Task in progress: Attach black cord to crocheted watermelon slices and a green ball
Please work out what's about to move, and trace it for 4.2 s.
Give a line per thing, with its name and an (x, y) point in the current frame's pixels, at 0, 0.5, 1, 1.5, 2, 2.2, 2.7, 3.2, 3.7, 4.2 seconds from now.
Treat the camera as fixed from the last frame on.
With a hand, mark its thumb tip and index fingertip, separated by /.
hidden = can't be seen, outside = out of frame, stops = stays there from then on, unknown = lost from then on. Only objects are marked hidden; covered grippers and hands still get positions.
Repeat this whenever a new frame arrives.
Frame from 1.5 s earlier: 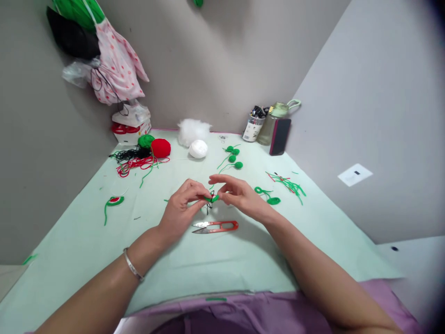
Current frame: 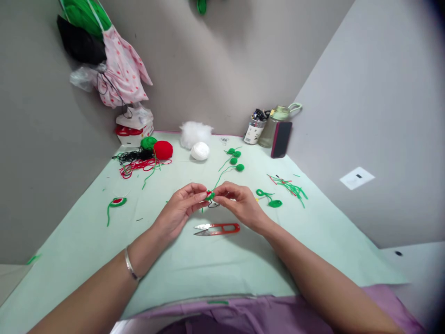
black cord with needle: (214, 204) (220, 205) (221, 207) (214, 208) (209, 211) (209, 212) (227, 200) (218, 187) stops
left hand: (207, 194)/(206, 191) (208, 194)/(208, 191) (209, 196)/(208, 192) (210, 197)/(208, 192) (211, 199)/(209, 199) (212, 202)/(210, 201) (210, 201)/(205, 201) (210, 196)/(202, 197) stops
right hand: (215, 197)/(212, 198) (221, 196)/(210, 195) (222, 197)/(214, 198) (217, 195)/(214, 201) (216, 199)/(210, 197) (215, 201)/(209, 203) (242, 183)/(242, 189) (222, 197)/(219, 201) (223, 198)/(222, 206) (225, 195)/(222, 200)

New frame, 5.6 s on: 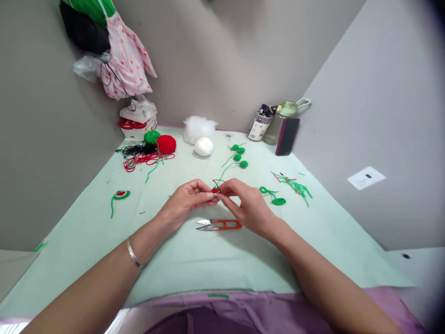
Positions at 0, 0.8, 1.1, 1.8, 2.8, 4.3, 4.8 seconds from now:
crocheted watermelon slice: (216, 193) (216, 194) (213, 190) (216, 192) (211, 184) (216, 195) (211, 188)
black cord with needle: (218, 182) (222, 192) (217, 185) (211, 190) (219, 204) (209, 203) (211, 208)
left hand: (214, 193)/(210, 194) (214, 195)/(208, 194) (214, 192)/(212, 191) (215, 192)/(209, 199) (211, 187)/(211, 186) (205, 196)/(214, 196) (212, 193)/(206, 193)
right hand: (221, 196)/(220, 196) (217, 207)/(208, 208) (221, 198)/(212, 197) (206, 221)/(201, 220) (222, 193)/(221, 197) (220, 193)/(218, 188) (212, 198)/(219, 196)

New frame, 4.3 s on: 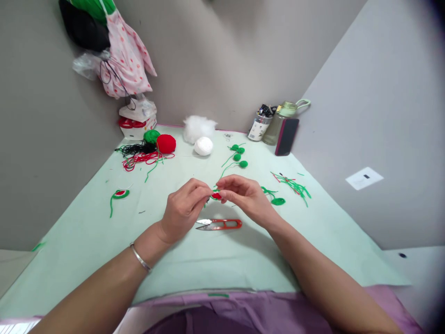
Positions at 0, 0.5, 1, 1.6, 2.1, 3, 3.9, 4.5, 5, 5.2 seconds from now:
crocheted watermelon slice: (216, 195) (212, 187) (210, 185) (213, 187) (217, 196) (224, 199) (219, 189) (218, 192) stops
black cord with needle: (209, 202) (211, 208) (218, 205) (218, 209) (211, 204) (239, 189) (222, 197) stops
left hand: (205, 196)/(215, 196) (212, 193)/(207, 192) (209, 189)/(205, 188) (212, 192)/(207, 193) (210, 196)/(216, 198) (223, 203)/(217, 200) (214, 190)/(212, 192) (215, 191)/(212, 193) stops
right hand: (221, 192)/(219, 187) (213, 197)/(220, 195) (218, 195)/(210, 194) (214, 193)/(215, 197) (220, 193)/(217, 196) (244, 167)/(248, 175) (227, 182)/(224, 184) (230, 187)/(228, 192) (233, 189)/(230, 198) (232, 190)/(230, 199)

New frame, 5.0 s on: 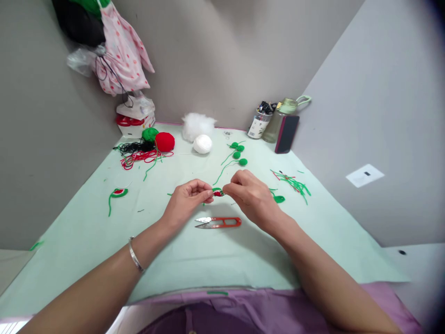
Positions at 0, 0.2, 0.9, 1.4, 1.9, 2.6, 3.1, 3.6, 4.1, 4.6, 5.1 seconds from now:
crocheted watermelon slice: (217, 192) (217, 193) (211, 190) (211, 190) (212, 192) (217, 192) (218, 195) (214, 190) (211, 189) (207, 188) (203, 185)
black cord with needle: (222, 194) (222, 195) (219, 190) (218, 190) (219, 191) (224, 192) (224, 193) (219, 188) (213, 195) (206, 203) (203, 201)
left hand: (214, 191)/(212, 192) (214, 192)/(213, 193) (211, 190)/(214, 185) (211, 189)/(212, 188) (212, 190)/(213, 190) (215, 191)/(219, 190) (217, 196)/(220, 193) (213, 190)/(213, 188) (211, 192)/(207, 193) (209, 187)/(203, 188) (203, 182)/(197, 184)
right hand: (232, 187)/(229, 196) (231, 188)/(229, 197) (228, 187)/(224, 190) (233, 186)/(226, 193) (236, 187)/(228, 196) (227, 191)/(229, 193) (225, 194)/(227, 195) (225, 189)/(221, 189) (216, 203)/(209, 203) (206, 223)/(205, 230) (206, 222)/(206, 228)

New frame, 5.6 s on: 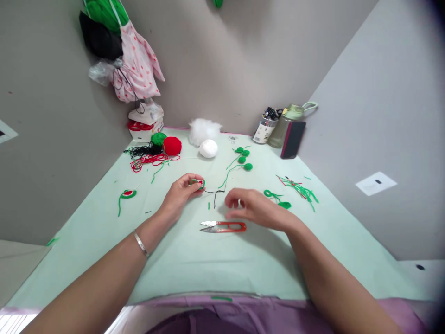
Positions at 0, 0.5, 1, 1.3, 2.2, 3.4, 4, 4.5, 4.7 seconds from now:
orange thread snips: (223, 226) (224, 202) (223, 188) stops
right hand: (227, 211)/(228, 206) (230, 211)/(223, 206) (229, 191)/(224, 188) (229, 191)/(224, 189) (228, 192)/(221, 191) stops

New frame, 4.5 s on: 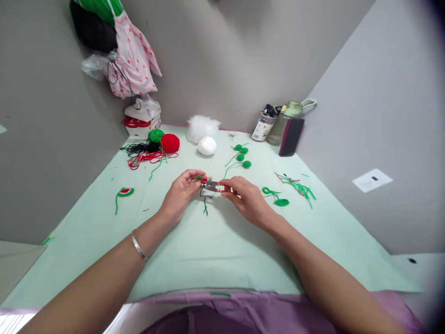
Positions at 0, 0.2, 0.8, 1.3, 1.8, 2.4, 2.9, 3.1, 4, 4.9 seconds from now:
crocheted watermelon slice: (205, 180) (205, 181) (206, 182) (207, 182) (208, 182) (206, 184) (209, 186) (213, 190) (207, 180) (185, 183)
orange thread snips: (220, 187) (220, 188) (221, 188) (222, 188) (221, 189) (219, 198) (222, 227) stops
black cord with needle: (206, 200) (206, 200) (206, 200) (206, 200) (206, 200) (206, 200) (206, 200) (206, 200) (206, 200) (204, 210)
left hand: (204, 182)/(204, 175) (205, 181)/(205, 175) (205, 182)/(204, 175) (206, 182)/(205, 175) (205, 182)/(205, 175) (205, 182)/(205, 175) (208, 183)/(207, 177) (212, 187)/(211, 180) (207, 183)/(204, 188) (215, 194)/(216, 197)
right hand: (224, 192)/(219, 187) (224, 191)/(218, 187) (224, 191)/(218, 189) (225, 191)/(220, 188) (224, 192)/(219, 189) (222, 201)/(216, 197) (221, 192)/(215, 192) (216, 192)/(218, 198) (224, 185)/(218, 188) (219, 191)/(219, 194)

